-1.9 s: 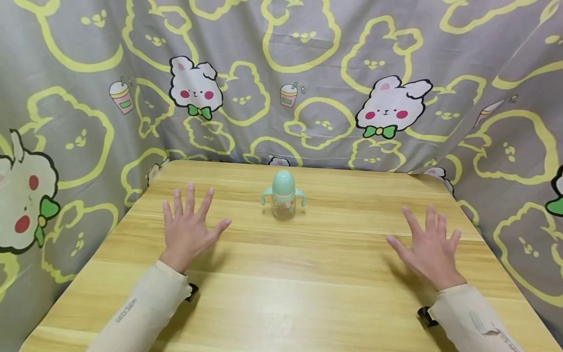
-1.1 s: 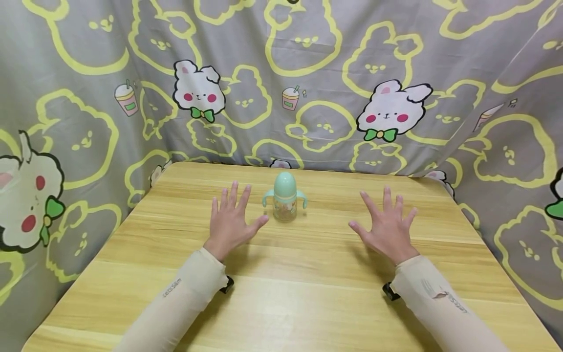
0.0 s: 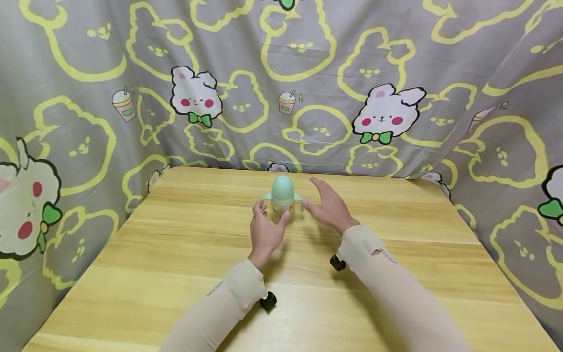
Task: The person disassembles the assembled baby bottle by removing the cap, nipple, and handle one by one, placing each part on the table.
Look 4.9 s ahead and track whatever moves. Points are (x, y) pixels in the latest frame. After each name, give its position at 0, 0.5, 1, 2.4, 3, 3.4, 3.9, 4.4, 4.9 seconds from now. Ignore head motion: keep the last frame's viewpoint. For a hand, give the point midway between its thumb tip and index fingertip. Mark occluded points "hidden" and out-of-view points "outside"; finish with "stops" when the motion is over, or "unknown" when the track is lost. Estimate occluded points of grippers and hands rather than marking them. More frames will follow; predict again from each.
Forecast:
mint green dome cap: (282, 187) (281, 187) (282, 186) (285, 187) (295, 185) (303, 184) (309, 184) (313, 185) (315, 188)
clear baby bottle with mint handles: (281, 208) (280, 208) (279, 207) (279, 206) (286, 206) (289, 204) (292, 204) (295, 207) (296, 208)
left hand: (275, 206) (280, 208) (280, 208) (284, 205) (290, 202) (295, 199) (295, 198) (302, 200) (303, 204)
right hand: (307, 189) (289, 182) (277, 180) (283, 184) (293, 180) (299, 178) (307, 178) (310, 180) (311, 183)

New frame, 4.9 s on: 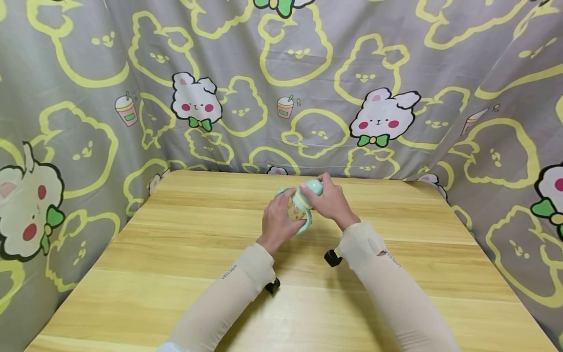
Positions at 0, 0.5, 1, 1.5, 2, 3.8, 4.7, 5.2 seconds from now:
mint green dome cap: (312, 189) (316, 190) (317, 192) (317, 194) (315, 196) hidden (339, 186) (345, 188)
clear baby bottle with mint handles: (295, 209) (297, 212) (297, 213) (297, 214) (296, 215) (281, 216) (289, 215) (290, 214)
left hand: (301, 205) (305, 207) (306, 208) (305, 208) (303, 210) (289, 209) (296, 208) (296, 206)

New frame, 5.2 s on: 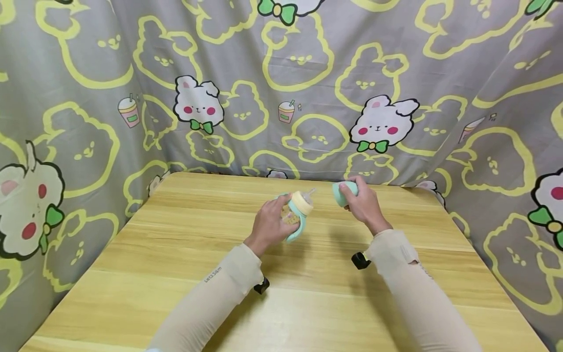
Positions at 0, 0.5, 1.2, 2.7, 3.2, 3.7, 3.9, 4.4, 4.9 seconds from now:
mint green dome cap: (345, 192) (352, 196) (368, 202) (390, 224) (392, 228) stops
right hand: (344, 183) (351, 189) (368, 199) (391, 219) (393, 223) stops

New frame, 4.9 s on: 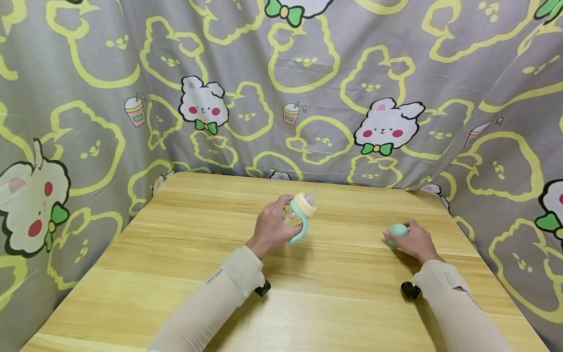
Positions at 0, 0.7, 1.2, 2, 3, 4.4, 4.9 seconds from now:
clear baby bottle with mint handles: (292, 218) (292, 217) (293, 217) (297, 217) (302, 216) stops
right hand: (397, 229) (391, 205) (372, 202) (346, 201) (321, 196) (314, 201) (314, 201)

